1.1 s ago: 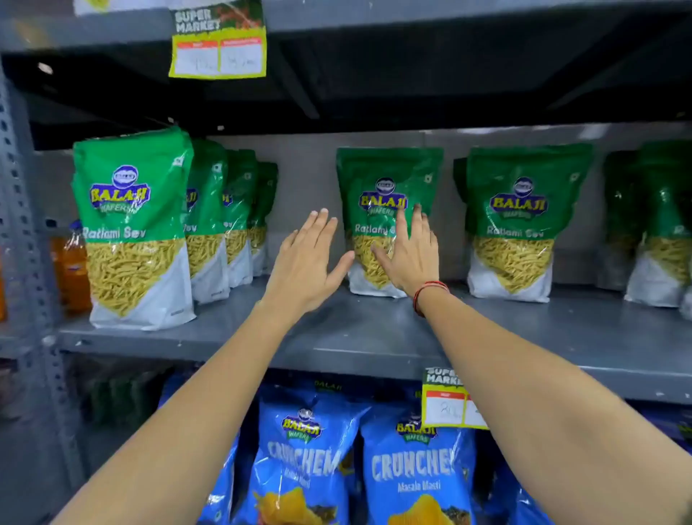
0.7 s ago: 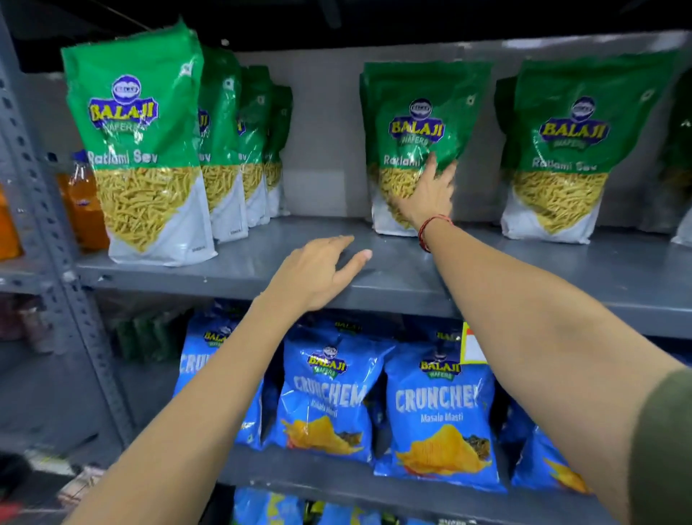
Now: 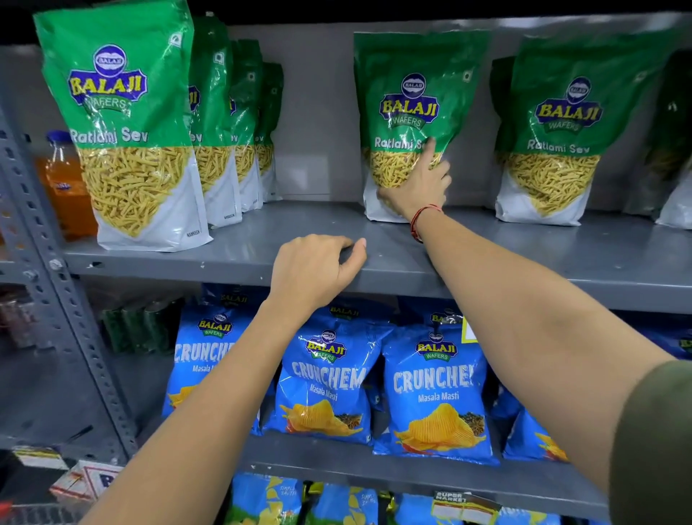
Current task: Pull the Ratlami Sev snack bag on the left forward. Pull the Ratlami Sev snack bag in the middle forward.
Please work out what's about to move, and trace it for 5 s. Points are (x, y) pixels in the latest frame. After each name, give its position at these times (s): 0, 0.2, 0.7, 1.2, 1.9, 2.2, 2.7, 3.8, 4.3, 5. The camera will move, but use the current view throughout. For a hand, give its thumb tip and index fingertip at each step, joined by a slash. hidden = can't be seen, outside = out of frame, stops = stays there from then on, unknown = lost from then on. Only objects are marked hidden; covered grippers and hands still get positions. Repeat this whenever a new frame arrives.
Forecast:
green Ratlami Sev snack bag: (566, 130) (566, 130) (566, 130) (566, 130) (566, 130) (566, 130) (568, 130) (588, 128) (670, 123) outside
left hand: (361, 240)/(347, 256) (375, 250)/(350, 247) (380, 270)/(342, 247) (372, 256)/(345, 253) (434, 256)/(419, 245) (579, 266)/(546, 246) (600, 276)/(539, 272) (602, 275)/(541, 268) (619, 293)/(541, 266) (628, 298)/(539, 272)
right hand: (377, 190)/(435, 141) (373, 190)/(434, 141) (375, 207)/(444, 139) (373, 219)/(453, 137) (501, 169)/(564, 130) (546, 188)/(599, 158) (518, 197)/(583, 153) (541, 193)/(608, 139) (602, 212)/(690, 135) outside

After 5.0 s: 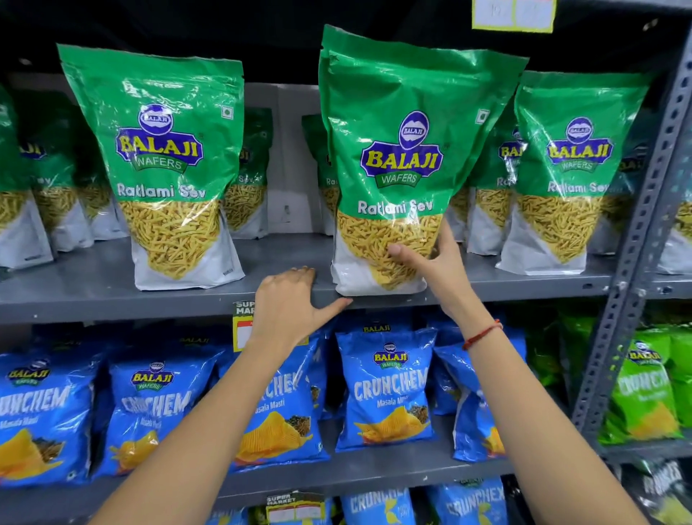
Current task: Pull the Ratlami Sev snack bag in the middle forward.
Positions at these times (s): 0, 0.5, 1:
green Ratlami Sev snack bag: (402, 173) (385, 172) (378, 172)
right hand: (382, 255)/(413, 209) (381, 232)/(399, 214) (374, 228)/(394, 209)

